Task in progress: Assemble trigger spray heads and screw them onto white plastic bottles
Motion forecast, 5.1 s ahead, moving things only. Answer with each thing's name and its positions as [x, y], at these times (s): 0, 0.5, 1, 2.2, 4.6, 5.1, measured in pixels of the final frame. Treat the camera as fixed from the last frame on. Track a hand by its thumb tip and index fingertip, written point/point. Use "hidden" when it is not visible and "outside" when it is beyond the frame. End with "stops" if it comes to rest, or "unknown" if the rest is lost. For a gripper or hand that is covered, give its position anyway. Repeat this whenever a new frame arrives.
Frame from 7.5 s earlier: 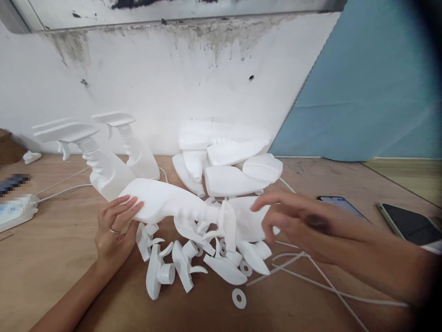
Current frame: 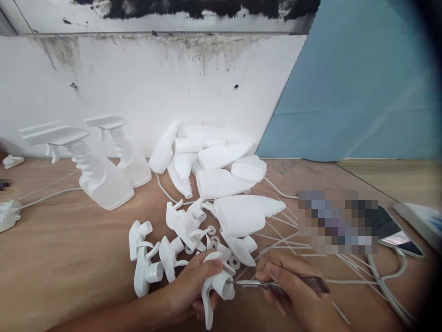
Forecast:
white trigger spray head: [217, 279] [203, 270] hidden [154, 220] stops
white plastic bottle: [109, 184] [109, 184] [109, 184] [108, 183] [197, 278] [168, 171]
white trigger spray head: [61, 137] [61, 137] [61, 137] [61, 139] [274, 243] [332, 225]
metal tweezers: [276, 285] [257, 257] [274, 249] [277, 264] [344, 285] [370, 259]
left hand: [224, 258]/[224, 278] [207, 241]/[203, 286] [217, 274]/[215, 253] [108, 203]/[90, 192] [141, 311]/[159, 274] [139, 171]/[145, 161]
right hand: [264, 257]/[261, 285] [258, 256]/[242, 256] [275, 239]/[261, 243] [284, 259]/[265, 261] [289, 284]/[267, 274] unknown

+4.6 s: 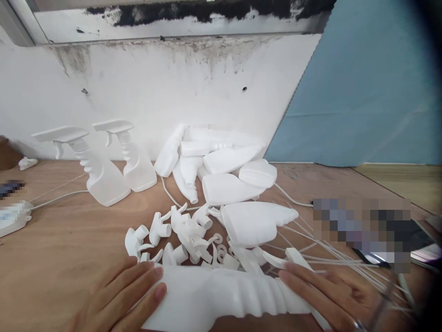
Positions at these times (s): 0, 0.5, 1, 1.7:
white plastic bottle: [204, 295] [174, 177] [300, 168] [302, 174]
white trigger spray head: [304, 275] [364, 245] [385, 234] [307, 253]
metal tweezers: [376, 314] [406, 284] [431, 259] [346, 250]
thin translucent dip tube: hidden hidden [433, 153] [282, 187]
left hand: [144, 329]/[164, 288] [144, 176]/[151, 165] [278, 157]/[291, 155] [264, 251]/[273, 252]

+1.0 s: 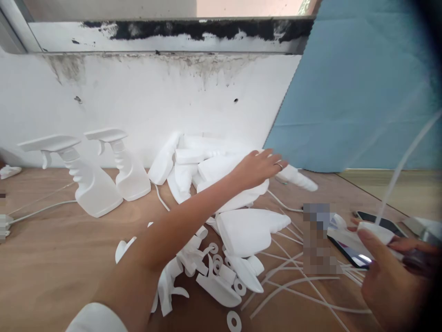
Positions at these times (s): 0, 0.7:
white trigger spray head: [369, 238] [301, 260]
metal tweezers: [411, 260] [335, 256]
thin translucent dip tube: [403, 161] [274, 194]
left hand: [269, 163]/[281, 162] [259, 260]/[268, 261]
right hand: [366, 233]/[399, 249] [293, 254]/[311, 246]

